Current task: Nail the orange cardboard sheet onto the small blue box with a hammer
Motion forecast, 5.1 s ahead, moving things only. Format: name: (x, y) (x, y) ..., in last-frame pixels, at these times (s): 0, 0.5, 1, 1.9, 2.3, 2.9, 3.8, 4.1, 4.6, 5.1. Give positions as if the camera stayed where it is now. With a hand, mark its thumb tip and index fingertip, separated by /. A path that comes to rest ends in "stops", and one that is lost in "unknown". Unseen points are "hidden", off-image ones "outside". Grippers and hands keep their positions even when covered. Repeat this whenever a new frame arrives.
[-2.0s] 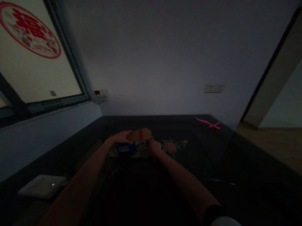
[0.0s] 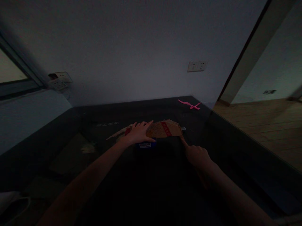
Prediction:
left hand: (155, 142)/(153, 121) (159, 146)/(156, 124) (95, 157)/(102, 148) (147, 183)/(160, 172) (159, 176)/(167, 162) (144, 166)/(145, 163) (69, 171)/(68, 171) (103, 166)/(103, 167) (141, 166)/(140, 165) (137, 168)/(138, 165)

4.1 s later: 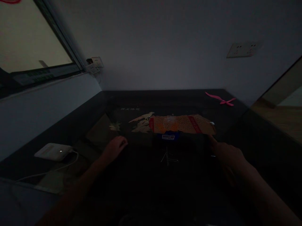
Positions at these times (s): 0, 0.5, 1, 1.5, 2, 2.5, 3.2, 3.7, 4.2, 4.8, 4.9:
wooden-handled hammer: (218, 147) (217, 148) (217, 148) (216, 147) (216, 148) (219, 147) (223, 145) (252, 134) (220, 133) (186, 132) (187, 131)
thin metal nail: hidden hidden hidden (156, 145) (156, 142) (160, 126) (161, 118) (161, 118) (162, 119) (159, 122) (160, 120)
left hand: (127, 143)/(127, 144) (160, 150)/(159, 150) (156, 152)/(157, 149) (156, 145)/(157, 144) (157, 144)/(156, 140) (160, 128)/(158, 126) (162, 117)/(161, 116) stops
right hand: (211, 146)/(209, 137) (211, 146)/(209, 137) (211, 146)/(209, 137) (211, 146)/(209, 138) (208, 146)/(209, 139) (212, 146)/(213, 142) (219, 146)/(219, 143) (239, 134)/(236, 131) unknown

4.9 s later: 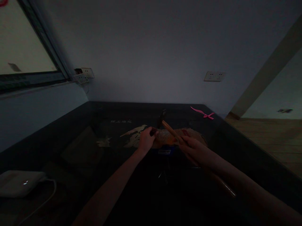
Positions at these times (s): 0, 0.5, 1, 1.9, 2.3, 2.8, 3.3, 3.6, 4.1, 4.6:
wooden-handled hammer: (185, 146) (189, 143) (188, 145) (185, 149) (185, 150) (188, 149) (194, 151) (198, 151) (198, 155) (196, 157)
right hand: (178, 146)/(175, 144) (180, 145)/(177, 144) (182, 147)/(178, 146) (179, 151)/(178, 150) (179, 152)/(178, 152) (182, 152)/(180, 151) (187, 151)/(185, 150) (191, 150)/(189, 149) (191, 154)/(188, 153) (189, 155)/(185, 154)

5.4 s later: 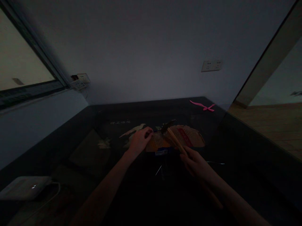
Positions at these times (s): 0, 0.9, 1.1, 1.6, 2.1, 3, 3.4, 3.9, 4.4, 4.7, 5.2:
wooden-handled hammer: (187, 155) (180, 150) (180, 147) (179, 149) (179, 152) (199, 153) (201, 152) (199, 153) (198, 153) (198, 155) (197, 156)
thin metal nail: (159, 170) (159, 170) (159, 170) (159, 170) (159, 170) (159, 170) (159, 163) (160, 154) (161, 143) (154, 131) (155, 133)
left hand: (152, 134)/(153, 134) (152, 135)/(152, 135) (152, 135)/(152, 135) (152, 136)/(152, 136) (151, 136)/(152, 135) (151, 134)/(151, 131) (160, 171)/(158, 169) (158, 168)/(158, 169) (158, 145)/(161, 144) (154, 129)/(154, 129) (155, 133)/(155, 132)
right hand: (180, 155)/(176, 152) (172, 151)/(171, 152) (172, 150)/(169, 149) (173, 152)/(171, 153) (173, 154)/(171, 154) (190, 152)/(186, 150) (193, 153)/(188, 148) (191, 153)/(186, 149) (189, 154)/(185, 148) stops

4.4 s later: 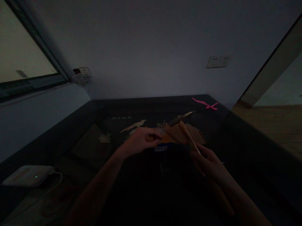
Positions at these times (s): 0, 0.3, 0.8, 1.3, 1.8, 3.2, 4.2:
wooden-handled hammer: (198, 151) (197, 153) (196, 153) (191, 153) (180, 147) (183, 144) (185, 147)
thin metal nail: (160, 139) (155, 127) (155, 129) (155, 131) (153, 135) (153, 131) (154, 132)
left hand: (157, 142)/(160, 140) (154, 126)/(154, 126) (155, 130)/(155, 129) stops
right hand: (189, 151)/(185, 146) (188, 152)/(183, 145) (187, 153)/(182, 146) (181, 152)/(177, 146) (172, 148)/(170, 148) (175, 147)/(172, 145) (176, 149)/(175, 149)

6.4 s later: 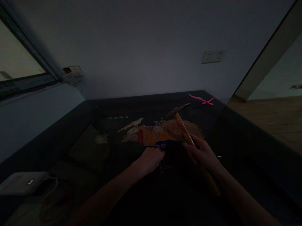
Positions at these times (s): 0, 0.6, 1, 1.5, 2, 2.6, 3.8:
wooden-handled hammer: (193, 144) (193, 145) (194, 145) (194, 145) (194, 145) (193, 146) (183, 142)
thin metal nail: hidden hidden hidden (164, 147) (155, 124) (156, 127) (155, 127)
left hand: (159, 158)/(161, 160) (156, 160)/(156, 163) (155, 161)/(155, 164) (161, 150)/(162, 149) (155, 125)/(155, 124) (155, 127)/(156, 126) (155, 128)/(156, 127)
right hand: (182, 143)/(181, 138) (182, 143)/(180, 138) (182, 143)/(180, 138) (182, 143)/(180, 137) (183, 143)/(181, 139) (182, 143)/(180, 138) (175, 145)/(169, 140)

